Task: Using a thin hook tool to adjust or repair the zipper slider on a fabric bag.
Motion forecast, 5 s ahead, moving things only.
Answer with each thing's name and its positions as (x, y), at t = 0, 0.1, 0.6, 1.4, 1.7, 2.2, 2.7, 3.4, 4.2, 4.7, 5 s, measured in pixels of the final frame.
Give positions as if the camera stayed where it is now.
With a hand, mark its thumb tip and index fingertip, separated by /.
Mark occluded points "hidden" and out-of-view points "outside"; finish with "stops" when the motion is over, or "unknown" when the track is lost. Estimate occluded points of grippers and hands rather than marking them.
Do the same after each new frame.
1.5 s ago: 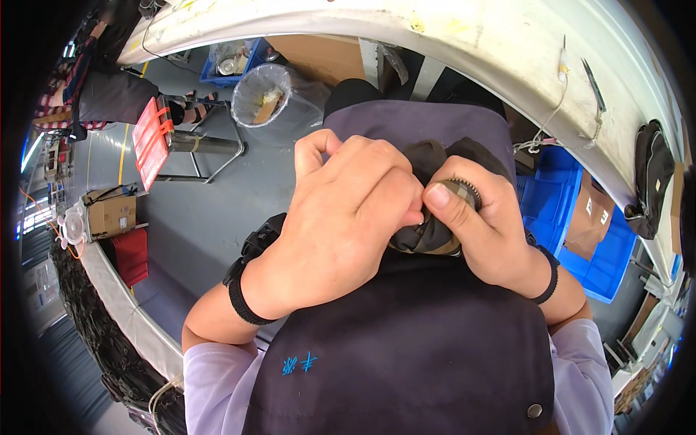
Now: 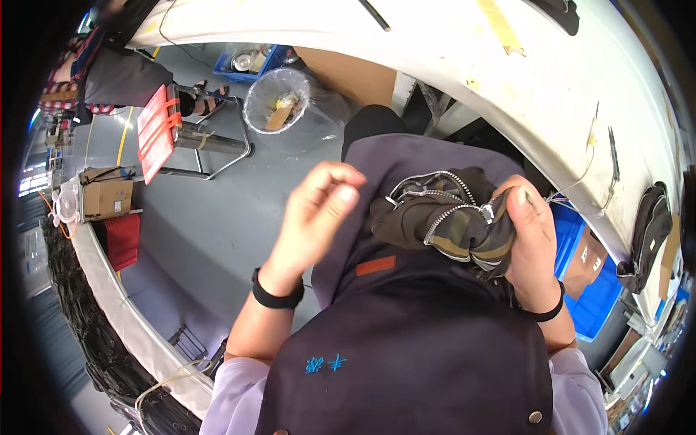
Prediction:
dark zippered fabric bag with plaid lining: (444, 220) (443, 233) (439, 236) (415, 238) (427, 290) (436, 286) (442, 279) (434, 281) (428, 276) (416, 249) (412, 229)
left hand: (345, 177)/(349, 169) (385, 218)/(386, 198) (393, 250)/(389, 239) (384, 243)/(394, 235) (415, 300)/(422, 289) (409, 288)/(411, 281) (416, 276)/(414, 279) (395, 276)/(402, 272) (404, 289)/(405, 258) (388, 224)/(374, 222) (287, 24)/(290, 29)
right hand: (513, 188)/(496, 212) (518, 216)/(495, 228) (502, 264)/(521, 285) (455, 251)/(460, 244) (474, 256)/(446, 255) (454, 265)/(440, 265) (457, 257)/(447, 260) (441, 266)/(434, 274) (446, 243)/(436, 254) (463, 217)/(447, 219) (467, 196)/(452, 200)

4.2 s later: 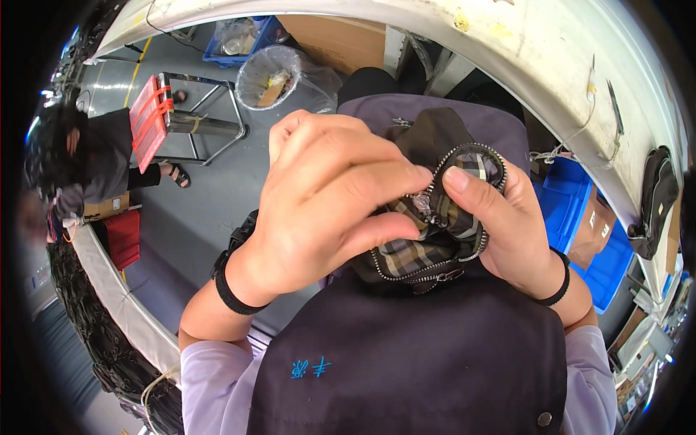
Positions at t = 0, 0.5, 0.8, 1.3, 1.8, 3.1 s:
dark zippered fabric bag with plaid lining: (433, 207) (418, 182) (411, 163) (424, 161) (430, 187) (428, 203)
left hand: (406, 227)/(404, 181) (382, 147)/(366, 145) outside (265, 15)/(268, 16) (378, 176)/(383, 136) (414, 183)/(415, 184)
right hand: (450, 167)/(441, 183) (466, 141)/(448, 148) (468, 123)/(452, 130) (482, 114)/(462, 122) (507, 133)/(479, 134) (459, 194)/(456, 184)

